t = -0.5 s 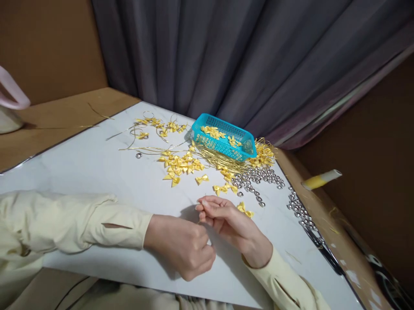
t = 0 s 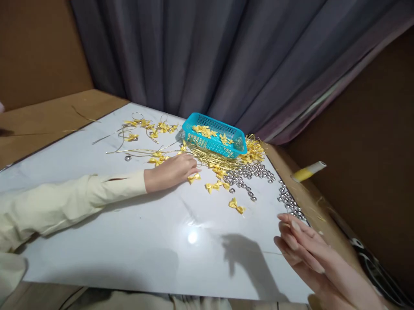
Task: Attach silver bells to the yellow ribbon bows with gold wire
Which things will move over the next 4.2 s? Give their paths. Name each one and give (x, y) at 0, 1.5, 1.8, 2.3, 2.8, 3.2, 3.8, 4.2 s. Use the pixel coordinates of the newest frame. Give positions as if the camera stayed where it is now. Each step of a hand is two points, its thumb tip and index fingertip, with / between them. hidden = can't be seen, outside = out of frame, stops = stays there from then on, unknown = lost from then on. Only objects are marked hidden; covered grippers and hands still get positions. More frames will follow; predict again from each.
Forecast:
yellow ribbon bow: (193, 177) (205, 229) (209, 228) (209, 222) stops
gold wire: hidden (212, 263) (215, 257) (215, 247) (216, 250) stops
left hand: (200, 173)/(194, 178) (199, 229)/(214, 237) (212, 223)/(210, 232) stops
right hand: (285, 227)/(285, 219) (217, 228)/(211, 237) (220, 229)/(214, 238) (226, 241)/(217, 242) (227, 242)/(216, 251) (227, 243)/(215, 249) (228, 244)/(216, 253) (227, 247)/(213, 253)

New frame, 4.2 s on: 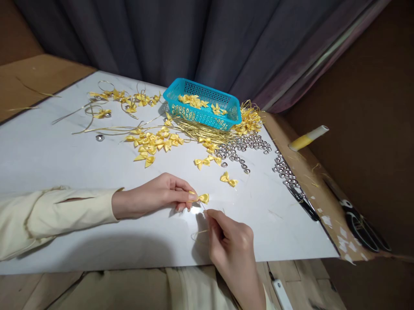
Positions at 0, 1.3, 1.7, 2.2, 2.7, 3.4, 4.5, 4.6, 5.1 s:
yellow ribbon bow: (199, 198) (198, 193) (200, 200) (199, 201) (202, 230) (201, 230) (237, 206) (231, 211) (207, 233)
gold wire: (203, 226) (199, 220) (198, 220) (196, 218) (196, 240) (196, 235) hidden hidden hidden
left hand: (200, 199)/(197, 206) (201, 193)/(195, 205) (202, 203)/(199, 212) (201, 202)/(198, 210) (201, 227)/(194, 234) (201, 230)/(196, 232) (201, 225)/(217, 188) (201, 249)/(217, 191) (206, 241)/(206, 237)
right hand: (216, 220)/(202, 226) (211, 211)/(199, 217) (208, 211)/(196, 215) (203, 210)/(197, 220) (202, 207)/(212, 202) (208, 197)/(207, 229) (272, 185)/(264, 238) (262, 186)/(247, 249) (240, 174)/(224, 227)

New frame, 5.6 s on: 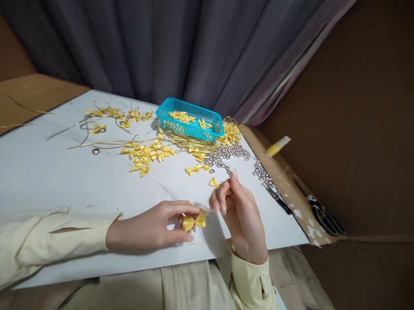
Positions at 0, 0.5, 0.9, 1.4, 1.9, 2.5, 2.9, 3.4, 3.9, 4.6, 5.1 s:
yellow ribbon bow: (194, 221) (196, 216) (198, 213) (202, 210) (198, 211) (202, 220) (200, 218) (203, 213) (200, 220) (192, 218) (189, 230)
gold wire: (206, 207) (205, 204) (204, 201) (211, 198) (217, 195) (219, 194) (218, 194) (230, 202) (224, 201) (227, 204) (226, 207)
left hand: (194, 238)/(205, 217) (194, 217)/(207, 208) (194, 203)/(196, 205) (207, 215)/(212, 212) (204, 202)/(209, 206) (207, 216)/(206, 224) (207, 221)/(201, 223) (178, 211)/(210, 217) (196, 213)/(203, 220) (196, 212)/(191, 218) (190, 224)/(185, 223)
right hand: (235, 168)/(225, 203) (237, 168)/(233, 201) (234, 170)/(232, 204) (234, 167)/(239, 204) (245, 167)/(250, 201) (236, 164)/(244, 191) (233, 164)/(241, 190) (248, 174)/(253, 210) (241, 175)/(244, 206) (270, 177)/(259, 186) (273, 165)/(274, 191)

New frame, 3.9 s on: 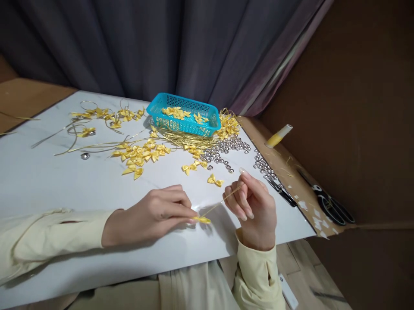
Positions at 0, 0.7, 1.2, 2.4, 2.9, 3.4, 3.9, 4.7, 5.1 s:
yellow ribbon bow: (200, 220) (192, 217) (189, 230) hidden hidden (184, 227) stops
gold wire: (222, 201) (226, 202) (225, 206) hidden hidden hidden (206, 200) stops
left hand: (193, 215)/(201, 222) (193, 213)/(188, 220) (188, 226)/(183, 226) unknown
right hand: (239, 172)/(242, 206) (271, 171)/(260, 181) (273, 158)/(276, 186) unknown

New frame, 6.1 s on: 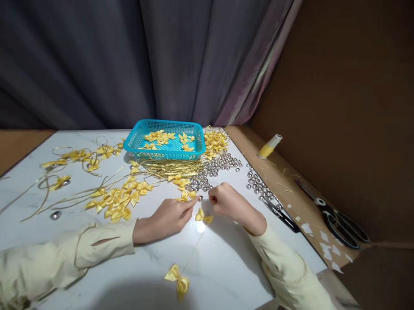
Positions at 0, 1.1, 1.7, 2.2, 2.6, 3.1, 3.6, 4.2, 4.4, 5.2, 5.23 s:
yellow ribbon bow: (177, 280) (177, 280) (188, 261) (212, 248) (208, 237) (201, 227) (199, 238) (194, 240) (196, 236) (190, 228) (189, 229)
gold wire: (196, 244) (194, 249) (206, 222) (219, 212) (227, 203) (231, 202) (230, 198) (229, 198) (230, 200) (232, 196) (232, 196)
silver bell: (200, 198) hidden hidden (224, 199) (230, 203) (231, 202) (224, 199) (225, 202) (253, 162) (257, 163) (257, 164)
yellow ribbon bow: (204, 217) (204, 217) (204, 217) (204, 217) (222, 234) stops
left hand: (190, 207)/(199, 198) (202, 212)/(205, 219) (184, 254)/(190, 244) (198, 243)/(197, 228) (213, 240)/(216, 243) (210, 237)/(206, 229) (208, 244)/(207, 250) (208, 249)/(204, 244) (209, 246)/(209, 235) (200, 243)/(201, 226) (198, 244)/(201, 230)
right hand: (219, 205)/(215, 210) (201, 208)/(195, 204) (209, 187)/(210, 184) (225, 176)/(225, 175) (242, 174)/(241, 172) (261, 156)/(261, 158) (247, 159)/(247, 159) (247, 160)/(248, 161) (256, 160)/(256, 159) (261, 160)/(261, 160) (261, 161)/(260, 161)

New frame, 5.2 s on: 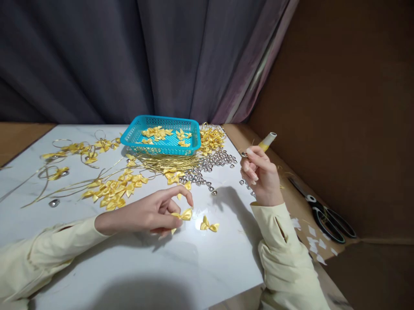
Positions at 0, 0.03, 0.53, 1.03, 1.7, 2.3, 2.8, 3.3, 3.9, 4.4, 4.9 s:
yellow ribbon bow: (181, 217) (180, 218) (185, 206) (168, 182) (142, 146) (140, 140) (134, 135) (132, 133) (145, 144) (149, 145) (159, 160)
gold wire: (219, 185) (219, 185) (221, 180) (212, 154) (184, 69) (224, 125) (128, 129) (131, 124) (136, 118) (158, 126) (158, 172)
silver bell: (244, 155) (243, 155) (250, 155) (243, 130) hidden hidden hidden hidden hidden hidden (139, 183)
left hand: (186, 226)/(190, 213) (184, 227)/(189, 216) (185, 209)/(190, 212) (174, 179)/(176, 184) (142, 145)/(149, 158) (135, 137)/(146, 147) (133, 128)/(141, 137) (136, 131)/(151, 143) (143, 141)/(150, 153) (145, 144)/(152, 151) (157, 159)/(165, 167)
right hand: (247, 152)/(249, 152) (247, 153)/(248, 153) (253, 153)/(254, 154) (252, 125)/(253, 126) unknown

